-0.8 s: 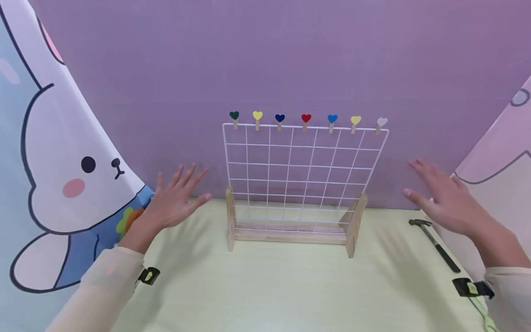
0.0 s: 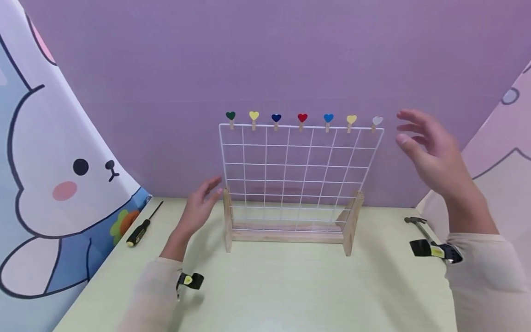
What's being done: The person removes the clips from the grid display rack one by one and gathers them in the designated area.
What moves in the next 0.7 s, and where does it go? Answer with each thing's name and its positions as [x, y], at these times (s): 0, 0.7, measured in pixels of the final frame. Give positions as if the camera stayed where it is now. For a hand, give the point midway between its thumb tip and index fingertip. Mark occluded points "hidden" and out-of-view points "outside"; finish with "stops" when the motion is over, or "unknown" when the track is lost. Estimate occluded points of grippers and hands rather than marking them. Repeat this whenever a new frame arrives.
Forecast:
right hand: [399, 125] [358, 89]

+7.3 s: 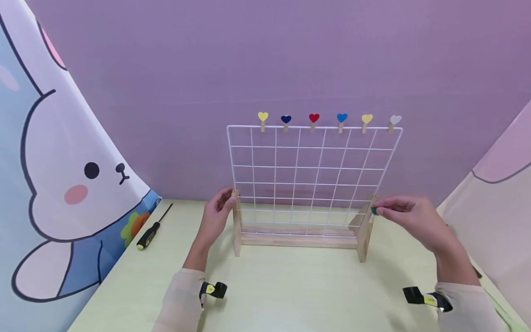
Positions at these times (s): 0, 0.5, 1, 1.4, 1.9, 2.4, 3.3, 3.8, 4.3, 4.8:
green heart clip: [373, 212] [384, 230] [384, 239] [377, 245] [374, 248] stops
right hand: [375, 210] [387, 228] [385, 236] [377, 242] [373, 245] [371, 247] [371, 245] [401, 207] [440, 144] [426, 90]

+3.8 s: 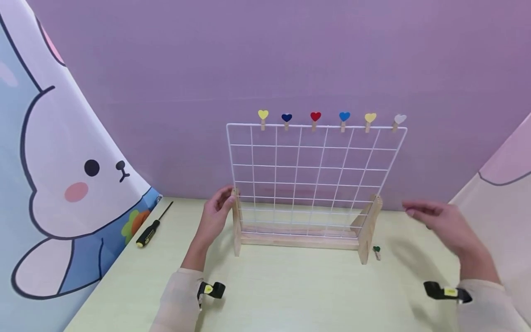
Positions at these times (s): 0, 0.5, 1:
right hand: [405, 208] [446, 144] [433, 88]

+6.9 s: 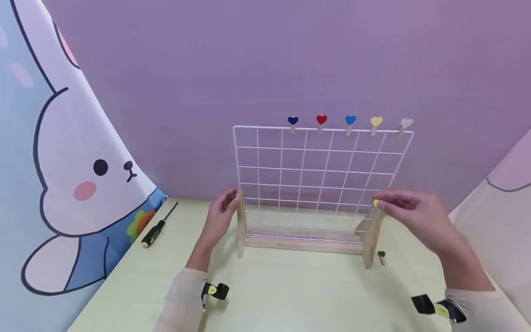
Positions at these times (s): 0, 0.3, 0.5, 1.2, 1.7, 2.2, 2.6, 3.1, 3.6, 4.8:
yellow heart clip: [376, 205] [385, 225] [388, 236] [386, 265] [388, 275] stops
right hand: [375, 202] [385, 222] [387, 233] [386, 262] [387, 272] [386, 270] [386, 271] [385, 272] [384, 272] [437, 200]

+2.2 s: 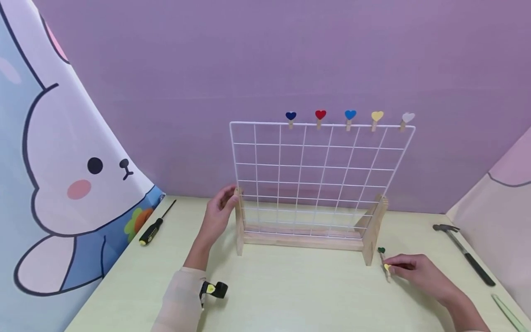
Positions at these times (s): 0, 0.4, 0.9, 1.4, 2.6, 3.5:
right hand: [386, 267] [387, 268] [385, 269] [384, 269] [439, 197] [409, 97]

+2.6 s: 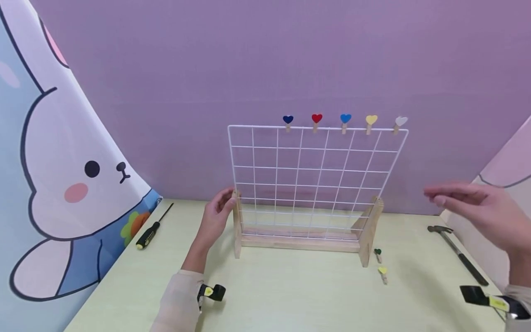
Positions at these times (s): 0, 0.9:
right hand: [432, 198] [401, 101]

